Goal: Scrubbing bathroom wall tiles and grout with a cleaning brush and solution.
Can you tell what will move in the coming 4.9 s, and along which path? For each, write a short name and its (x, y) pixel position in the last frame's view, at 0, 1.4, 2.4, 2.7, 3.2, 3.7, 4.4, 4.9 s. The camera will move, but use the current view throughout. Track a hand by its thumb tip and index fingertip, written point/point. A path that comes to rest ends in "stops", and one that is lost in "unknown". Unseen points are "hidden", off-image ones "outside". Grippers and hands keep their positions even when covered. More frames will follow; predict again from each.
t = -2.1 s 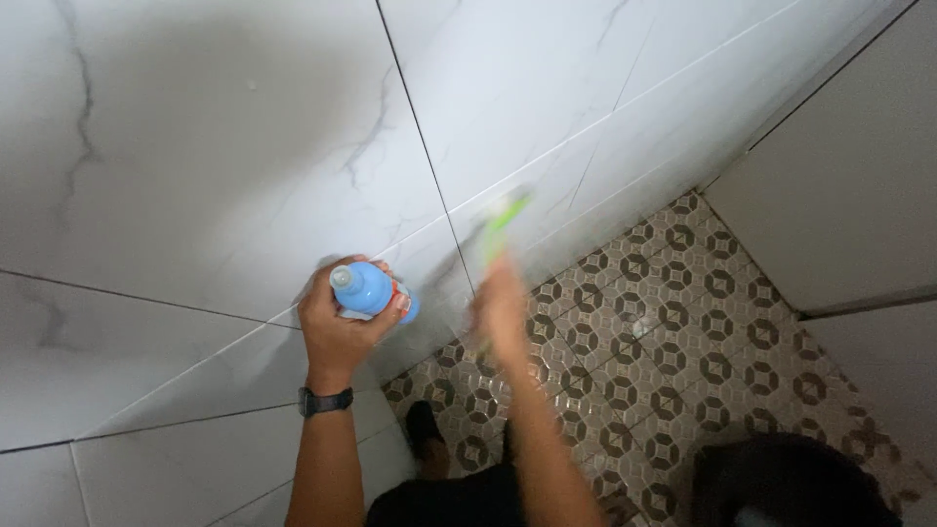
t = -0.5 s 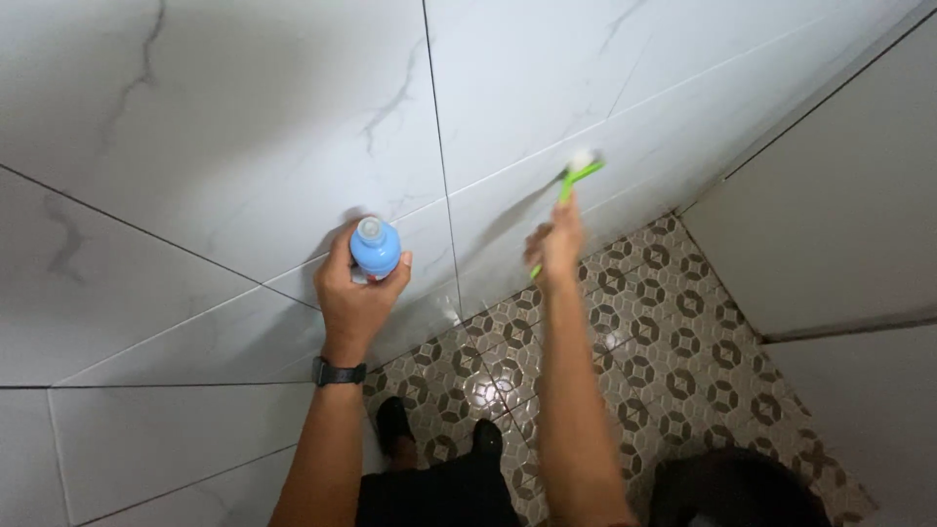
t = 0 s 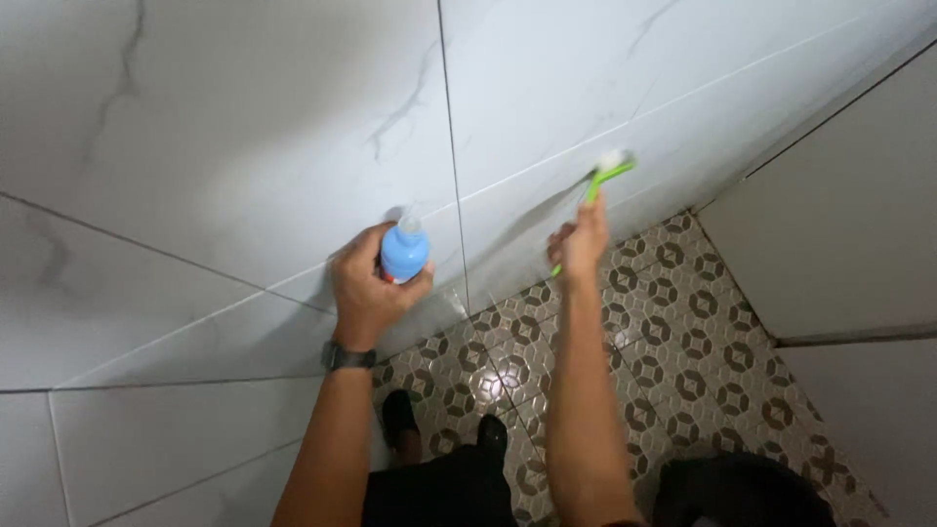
blue cleaning solution bottle: (404, 253) (384, 257) (382, 256) (382, 251) (385, 246) (383, 241) (371, 241) (372, 244)
green scrub brush with white bristles: (593, 193) (472, 241) (581, 173) (442, 254) (436, 265) (505, 223) (437, 270) (486, 247)
left hand: (423, 264)/(392, 218) (416, 265)/(386, 231) (408, 258)/(368, 221) (408, 256)/(369, 219) (411, 244)/(373, 216) (413, 243)/(375, 215) (406, 240)/(370, 215) (402, 239)/(370, 217)
right hand: (578, 208)/(584, 193) (467, 276)/(482, 244) (562, 191)/(579, 169) (441, 287)/(452, 261) (433, 292)/(440, 261) (498, 247)/(485, 249) (438, 282)/(451, 254) (485, 264)/(468, 275)

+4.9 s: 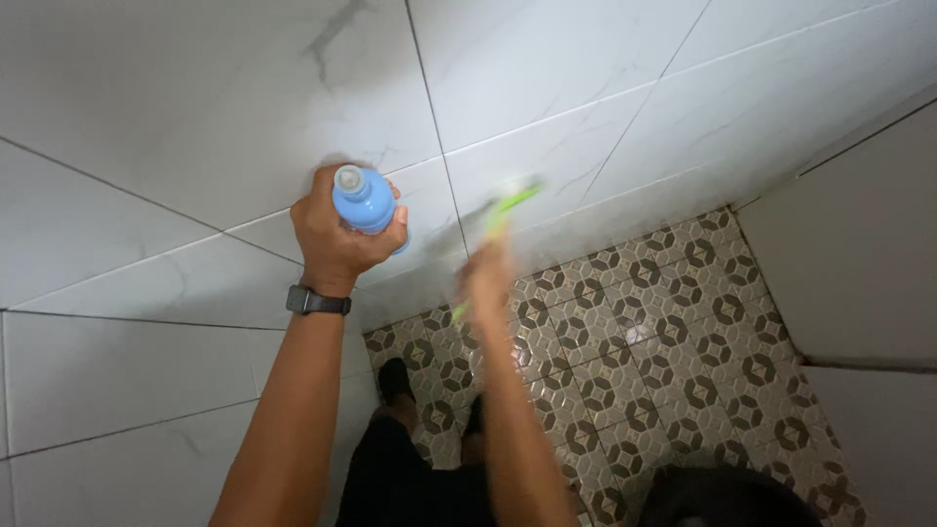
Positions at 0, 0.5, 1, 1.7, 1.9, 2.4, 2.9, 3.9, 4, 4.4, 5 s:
blue cleaning solution bottle: (366, 202) (365, 200) (368, 200) (400, 190) (405, 195) (405, 216) (443, 166) (384, 182) (395, 184) (387, 195) (391, 297)
green scrub brush with white bristles: (498, 222) (531, 212) (583, 182) (491, 165) (468, 239) (478, 204) (513, 131) (488, 183) (498, 137) (503, 280) (510, 260)
left hand: (401, 200)/(366, 170) (403, 206)/(363, 170) (404, 209)/(362, 161) (431, 210)/(387, 150) (438, 218)/(405, 166) (417, 238)/(392, 176) (427, 197)/(423, 149) (425, 204)/(376, 143) (429, 201)/(376, 135) (422, 212)/(372, 148) (417, 312)/(387, 275)
right hand: (493, 240)/(475, 251) (518, 224)/(505, 225) (565, 193)/(554, 197) (484, 209)/(498, 175) (465, 270)/(469, 240) (475, 241)/(482, 209) (506, 182)/(513, 145) (488, 226)/(490, 195) (491, 194)/(496, 155) (501, 300)/(505, 278) (517, 290)/(510, 270)

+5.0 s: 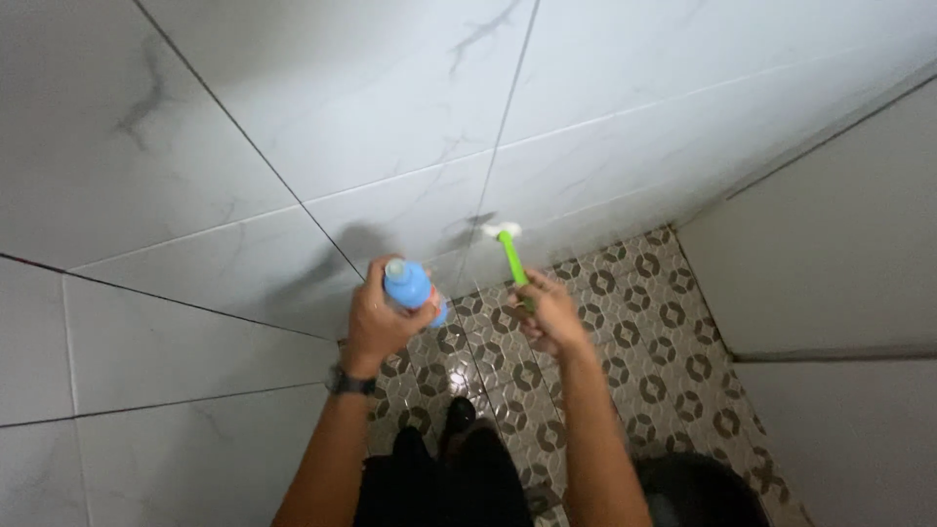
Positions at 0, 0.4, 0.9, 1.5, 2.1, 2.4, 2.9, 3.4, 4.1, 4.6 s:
blue cleaning solution bottle: (411, 288) (423, 310) (430, 322) (405, 336) (415, 331) (443, 307) (449, 307) (428, 324) (450, 307) (438, 310)
green scrub brush with white bristles: (512, 259) (492, 238) (512, 232) (519, 219) (519, 229) (514, 242) (521, 232) (484, 256) (491, 251) (523, 220)
left hand: (436, 302)/(408, 268) (451, 321)/(417, 286) (458, 317)/(420, 290) (435, 339)/(400, 307) (448, 333)/(412, 297) (471, 314)/(435, 278) (477, 310)/(437, 283) (457, 324)/(425, 306) (481, 306)/(451, 283) (472, 311)/(440, 285)
right hand: (520, 286)/(511, 269) (493, 259)/(493, 262) (517, 254)/(516, 225) (533, 253)/(525, 217) (523, 262)/(527, 234) (514, 275)/(521, 242) (524, 268)/(536, 217) (480, 284)/(494, 253) (484, 270)/(492, 253) (536, 254)/(534, 222)

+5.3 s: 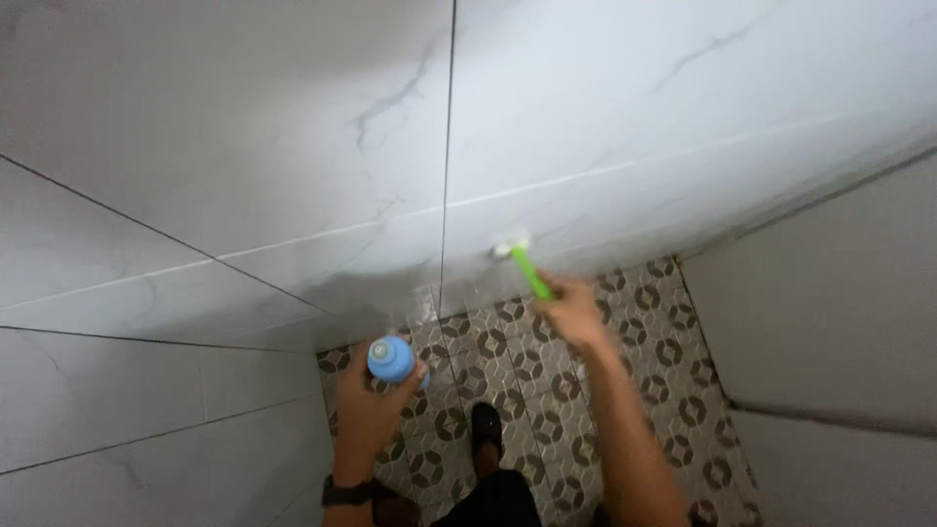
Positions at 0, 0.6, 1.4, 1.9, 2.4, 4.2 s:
blue cleaning solution bottle: (394, 362) (387, 363) (330, 398) (280, 419) (297, 416) (380, 405)
green scrub brush with white bristles: (530, 272) (518, 261) (452, 289) (452, 278) (441, 288) (475, 280)
left hand: (423, 370)/(404, 341) (416, 371)/(394, 345) (362, 397)/(339, 372) (311, 416)/(283, 389) (324, 417)/(300, 387) (403, 412)/(385, 394)
right hand: (532, 306)/(535, 270) (534, 302)/(533, 258) (456, 324)/(462, 287) (458, 320)/(460, 279) (444, 320)/(451, 286) (485, 302)/(487, 284)

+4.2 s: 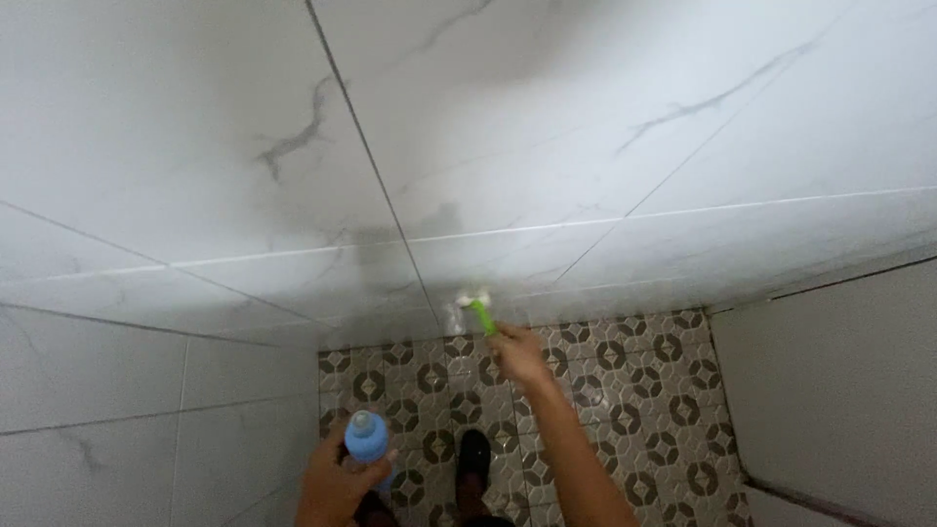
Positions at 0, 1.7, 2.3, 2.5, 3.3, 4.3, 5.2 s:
blue cleaning solution bottle: (366, 439) hidden (461, 331) (443, 326) (384, 334) (366, 335) (357, 342)
green scrub brush with white bristles: (485, 318) (426, 332) (442, 364) (509, 312) (461, 324) (487, 324) (428, 331)
right hand: (492, 344)/(496, 323) (430, 367)/(432, 348) (448, 372)/(446, 359) (490, 350)/(492, 335) (452, 365)/(470, 347) (466, 355)/(484, 347) (440, 357)/(458, 343)

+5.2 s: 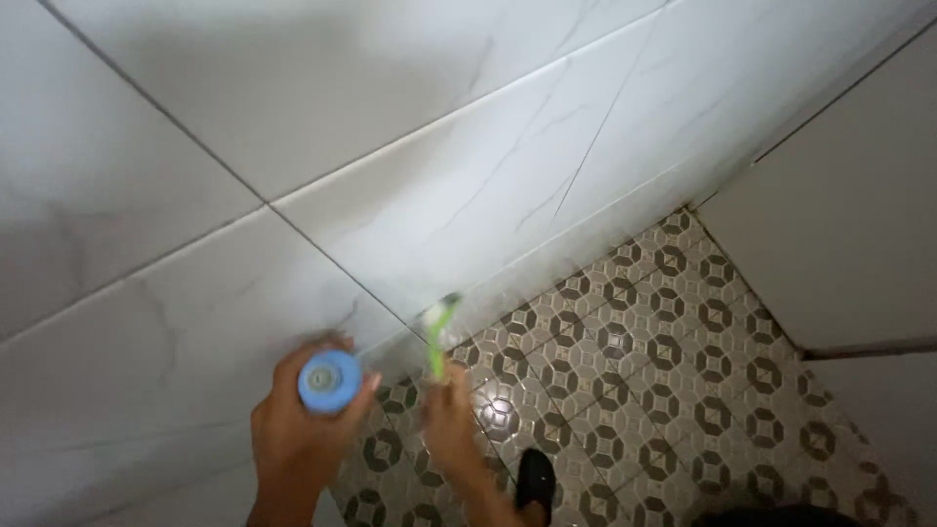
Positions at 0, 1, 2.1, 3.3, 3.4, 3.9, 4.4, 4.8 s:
blue cleaning solution bottle: (329, 382) (336, 355) (318, 352) (340, 349) stops
green scrub brush with white bristles: (435, 338) (466, 318) (498, 314) (476, 329) (473, 320) (471, 331) (464, 299) (474, 293)
left hand: (375, 378)/(328, 342) (380, 367)/(330, 322) (372, 358)/(318, 320) (385, 358)/(334, 318) (382, 361)/(332, 322) (383, 362)/(332, 321) (378, 370)/(336, 325) (375, 373)/(339, 320)
right hand: (460, 362)/(476, 338) (499, 359)/(515, 345) (502, 345)/(509, 322) (486, 369)/(483, 338) (480, 358)/(478, 328) (482, 370)/(479, 337) (460, 339)/(468, 306) (476, 337)/(479, 304)

